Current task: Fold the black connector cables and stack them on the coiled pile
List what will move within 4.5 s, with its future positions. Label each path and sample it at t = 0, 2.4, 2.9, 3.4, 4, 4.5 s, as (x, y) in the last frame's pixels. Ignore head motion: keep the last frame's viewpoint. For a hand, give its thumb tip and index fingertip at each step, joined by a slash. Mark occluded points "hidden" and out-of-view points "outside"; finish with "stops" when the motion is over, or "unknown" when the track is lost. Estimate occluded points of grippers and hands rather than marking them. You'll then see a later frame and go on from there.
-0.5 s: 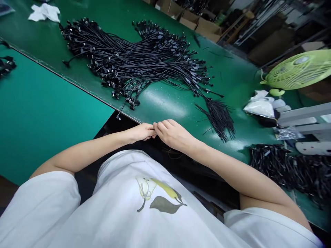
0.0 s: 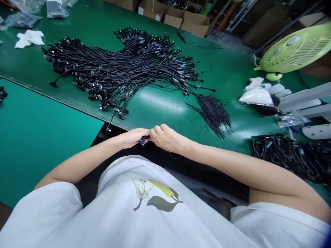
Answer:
thin black twist tie: hidden hidden hidden hidden (148, 146) (151, 121)

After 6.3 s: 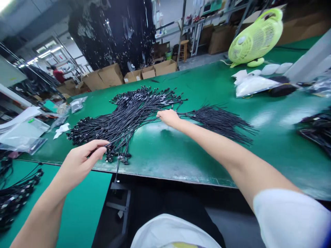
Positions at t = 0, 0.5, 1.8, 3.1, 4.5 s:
black connector cable: (136, 128) (132, 120) (150, 171) (169, 173) (155, 152)
left hand: (106, 151)/(108, 148) (87, 156)/(91, 161) (137, 157)/(143, 154) (167, 185)/(171, 199) (154, 152)/(154, 160)
right hand: (159, 116)/(159, 116) (161, 94)/(176, 98) (172, 183)/(173, 185) (171, 153)/(160, 169) (229, 125)/(226, 126)

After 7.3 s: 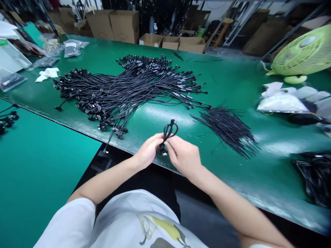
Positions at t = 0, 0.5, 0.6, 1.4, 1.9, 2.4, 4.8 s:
black connector cable: (168, 137) (161, 150) (160, 149) (162, 156) (175, 154) (180, 155) hidden
thin black twist tie: (165, 141) (161, 150) (160, 150) (162, 155) hidden hidden hidden
left hand: (164, 141)/(173, 137) (156, 136)/(165, 146) (155, 135)/(165, 146) (167, 154)/(171, 155) (171, 159)/(171, 154) (179, 159)/(176, 165) (133, 94)/(132, 89)
right hand: (168, 143)/(167, 149) (169, 153)/(166, 158) (166, 154)/(164, 158) (167, 157)/(164, 161) (167, 154)/(171, 140) (188, 140)/(185, 139) (234, 124)/(223, 121)

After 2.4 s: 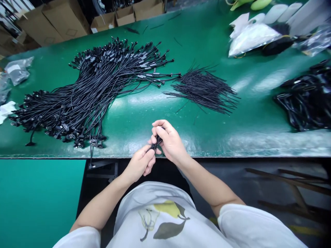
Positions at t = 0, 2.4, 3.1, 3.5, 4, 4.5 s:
black connector cable: hidden hidden (114, 79) (99, 21) (106, 90) (97, 110)
left hand: (156, 149)/(159, 154) (99, 99)/(95, 94) (104, 94)/(105, 91) (70, 85)/(77, 88) (10, 96)/(30, 99) outside/(12, 140)
right hand: (156, 127)/(155, 126) (197, 91)/(186, 91) (125, 64)/(127, 68) outside (123, 109)/(118, 95) (149, 105)/(153, 107)

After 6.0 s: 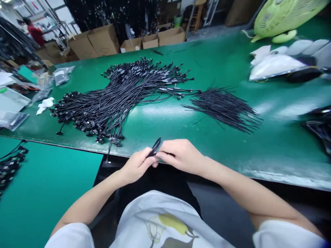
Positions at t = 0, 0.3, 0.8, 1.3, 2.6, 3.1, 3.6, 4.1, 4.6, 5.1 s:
black connector cable: (155, 147) (158, 146) (157, 151) (162, 157) (168, 159) (170, 161) (171, 157) (174, 160) (171, 160) (165, 141)
left hand: (156, 156)/(156, 160) (149, 140)/(154, 153) (157, 155)/(158, 164) (157, 154)/(161, 166) (170, 161)/(169, 166) (173, 163)/(171, 169) (171, 159)/(170, 160) (175, 159)/(172, 172) (172, 160)/(167, 168) (164, 142)/(163, 151)
right hand: (158, 153)/(160, 157) (163, 132)/(163, 142) (166, 141)/(157, 148) (173, 128)/(163, 133) (174, 161)/(175, 159) (178, 158)/(182, 160) (177, 158)/(179, 160) (177, 160)/(180, 162) (172, 163)/(177, 164) (251, 107)/(247, 112)

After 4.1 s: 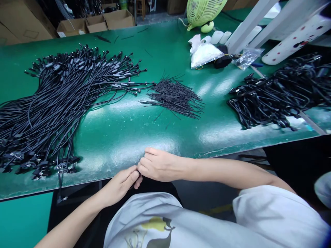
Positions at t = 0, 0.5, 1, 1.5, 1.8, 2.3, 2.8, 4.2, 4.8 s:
black connector cable: (138, 171) (137, 168) (125, 152) (136, 155) (135, 157) (126, 184) (124, 165) (126, 157) (189, 131)
thin black twist tie: hidden hidden hidden (135, 156) hidden hidden hidden (127, 161) hidden
left hand: (138, 171)/(139, 185) (136, 171)/(135, 179) (123, 155)/(126, 163) (133, 160)/(141, 152) (127, 168)/(133, 157) (130, 184)/(131, 191) (122, 176)/(125, 157) (130, 164)/(133, 157) (133, 170)/(135, 155)
right hand: (141, 170)/(146, 169) (139, 173)/(145, 170) (192, 97)/(191, 100) (147, 161)/(151, 169) (132, 173)/(138, 173) (130, 192)/(135, 183) (125, 171)/(130, 171) (132, 162)/(137, 168) (189, 117)/(181, 125)

